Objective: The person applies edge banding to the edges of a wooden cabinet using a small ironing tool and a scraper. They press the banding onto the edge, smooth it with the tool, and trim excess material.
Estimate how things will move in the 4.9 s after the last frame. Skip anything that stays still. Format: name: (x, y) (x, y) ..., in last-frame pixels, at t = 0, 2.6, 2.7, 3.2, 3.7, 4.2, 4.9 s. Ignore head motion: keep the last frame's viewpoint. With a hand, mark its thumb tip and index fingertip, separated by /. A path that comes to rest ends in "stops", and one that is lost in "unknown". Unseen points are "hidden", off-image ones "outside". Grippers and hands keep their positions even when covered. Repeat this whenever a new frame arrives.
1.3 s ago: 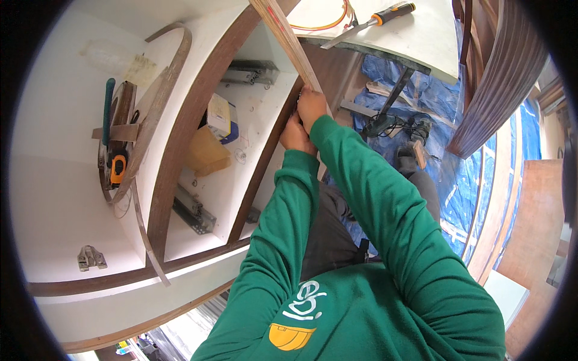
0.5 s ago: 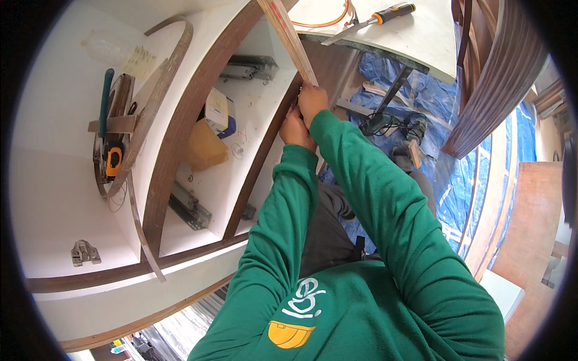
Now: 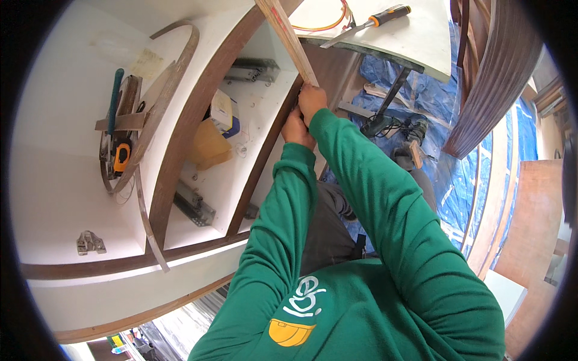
dark metal MaxSell scraper blade: hidden (415, 151) (415, 150) (425, 155) (431, 165) stops
left hand: (299, 103)/(303, 98) (327, 210)/(310, 191) (327, 209)/(309, 191) (349, 212)/(341, 196) (389, 222)/(379, 225) (366, 209)/(360, 196) unknown
right hand: (302, 83)/(298, 91) (402, 164)/(403, 156) (402, 165)/(403, 157) (422, 148)/(422, 150) (425, 158)/(426, 156) stops

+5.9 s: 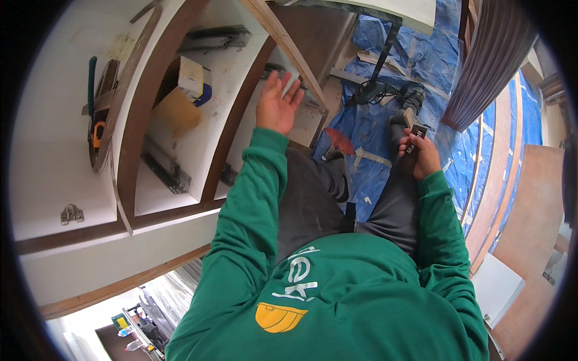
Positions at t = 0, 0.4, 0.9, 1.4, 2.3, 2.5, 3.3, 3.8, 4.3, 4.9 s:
dark metal MaxSell scraper blade: (414, 144) (408, 145) (385, 134) (280, 95) (271, 93) (271, 93) (260, 90) (257, 89) (262, 81) (261, 89)
left hand: (275, 82)/(278, 77) (270, 65)/(270, 56) (292, 117)/(296, 116) (262, 97)/(266, 90) (265, 91)/(264, 87) (259, 85)/(265, 82) (255, 89)/(263, 102) (254, 105)/(255, 104) (256, 98)/(261, 93) (258, 102)/(262, 96)
right hand: (412, 135)/(407, 131) (410, 130)/(402, 127) (395, 111)/(375, 116) (286, 76)/(272, 85) (276, 79)/(263, 86) (275, 79)/(261, 85) (267, 79)/(254, 84) (267, 76)/(254, 83) (271, 69)/(257, 81) (272, 75)/(259, 94)

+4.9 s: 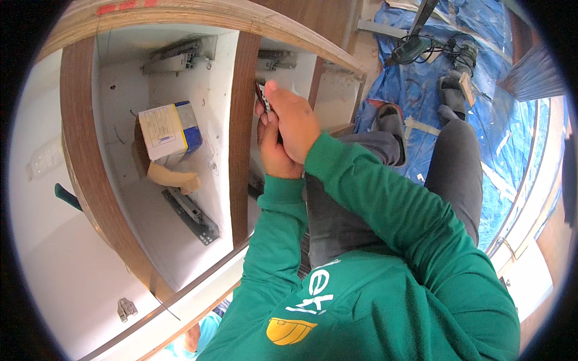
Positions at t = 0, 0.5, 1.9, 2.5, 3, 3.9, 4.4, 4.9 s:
dark metal MaxSell scraper blade: (265, 100) (265, 97) (261, 89) (264, 93) (262, 89) (265, 80) stops
left hand: (267, 116)/(271, 104) (265, 112)/(270, 98) (263, 95)/(271, 88) (267, 111)/(269, 100) (266, 106)/(275, 97) (270, 97)/(272, 86) (264, 102)/(267, 91) (266, 99)/(275, 90)
right hand: (271, 83)/(263, 111) (272, 81)/(263, 108) (268, 74)/(253, 95) (268, 73)/(256, 96) (266, 68)/(256, 88) (274, 57)/(262, 91) (272, 67)/(262, 99) (267, 65)/(258, 84)

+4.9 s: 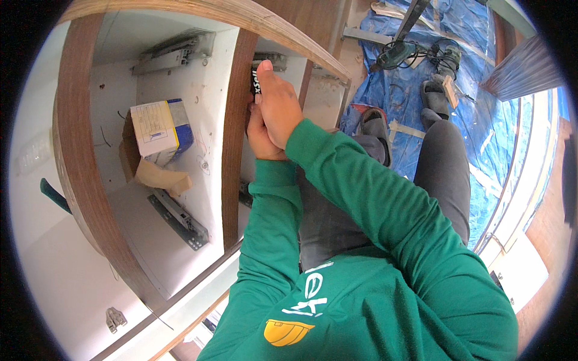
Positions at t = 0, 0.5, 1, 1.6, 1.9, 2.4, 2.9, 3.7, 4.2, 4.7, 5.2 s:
dark metal MaxSell scraper blade: (256, 85) (255, 86) (256, 87) (318, 82) (344, 91) (347, 84) (275, 97) (270, 92) (266, 96) (260, 97) (256, 96)
left hand: (257, 100)/(266, 91) (255, 105)/(270, 94) (255, 104)/(266, 93) (272, 86)/(261, 70) (256, 76)/(255, 57) (279, 76)/(288, 58) (226, 76)/(212, 47) (267, 90)/(213, 36) (259, 87)/(221, 41) (256, 86)/(219, 44) (254, 83)/(218, 44)
right hand: (263, 64)/(251, 84) (266, 62)/(248, 84) (270, 58)/(249, 85) (333, 49)/(306, 59) (348, 63)/(330, 72) (349, 59)/(335, 66) (280, 66)/(253, 76) (265, 67)/(265, 92) (263, 65)/(256, 93) (262, 62)/(248, 88) (262, 58)/(237, 80)

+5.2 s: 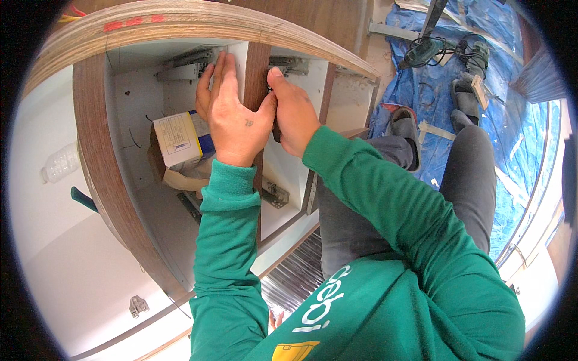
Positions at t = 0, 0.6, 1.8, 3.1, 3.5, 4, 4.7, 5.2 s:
dark metal MaxSell scraper blade: (275, 105) (278, 104) (277, 94) (286, 98) (292, 96) (293, 98) (288, 101) (285, 101)
left hand: (271, 93)/(231, 57) (277, 93)/(231, 53) (274, 87)/(225, 50) (251, 97)/(227, 56) (246, 97)/(227, 55) (247, 94)/(225, 54) (276, 93)/(228, 51) (280, 94)/(230, 51)
right hand: (277, 67)/(256, 89) (282, 70)/(270, 95) (285, 58)/(264, 79) (274, 73)/(266, 78) (277, 82)/(269, 70) (279, 83)/(268, 79) (284, 72)/(281, 101) (279, 72)/(275, 99)

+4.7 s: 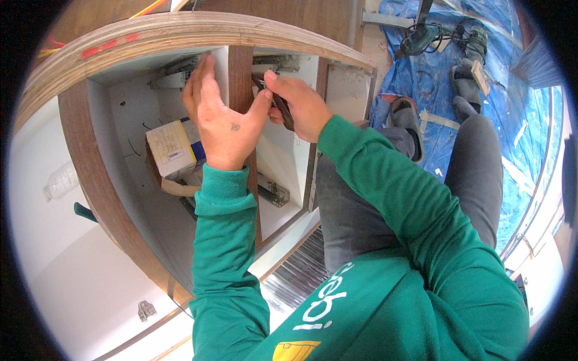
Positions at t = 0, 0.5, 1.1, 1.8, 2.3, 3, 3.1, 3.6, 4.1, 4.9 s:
dark metal MaxSell scraper blade: (276, 101) (274, 101) (268, 101) (264, 100) (264, 97) (262, 94) (261, 94) (263, 93) (263, 82) (426, 150)
left hand: (263, 95)/(210, 57) (268, 95)/(212, 56) (264, 93)/(215, 56) (257, 91)/(217, 57) (261, 91)/(216, 56) (258, 88)/(217, 56) (257, 88)/(217, 56) (261, 89)/(217, 56) (262, 83)/(217, 55) (312, 115)/(303, 104)
right hand: (270, 72)/(270, 102) (265, 72)/(264, 100) (262, 69)/(257, 98) (259, 67)/(244, 86) (265, 65)/(252, 90) (265, 60)/(246, 84) (264, 59)/(244, 82) (267, 59)/(252, 86) (267, 46)/(249, 63) (410, 135)/(413, 134)

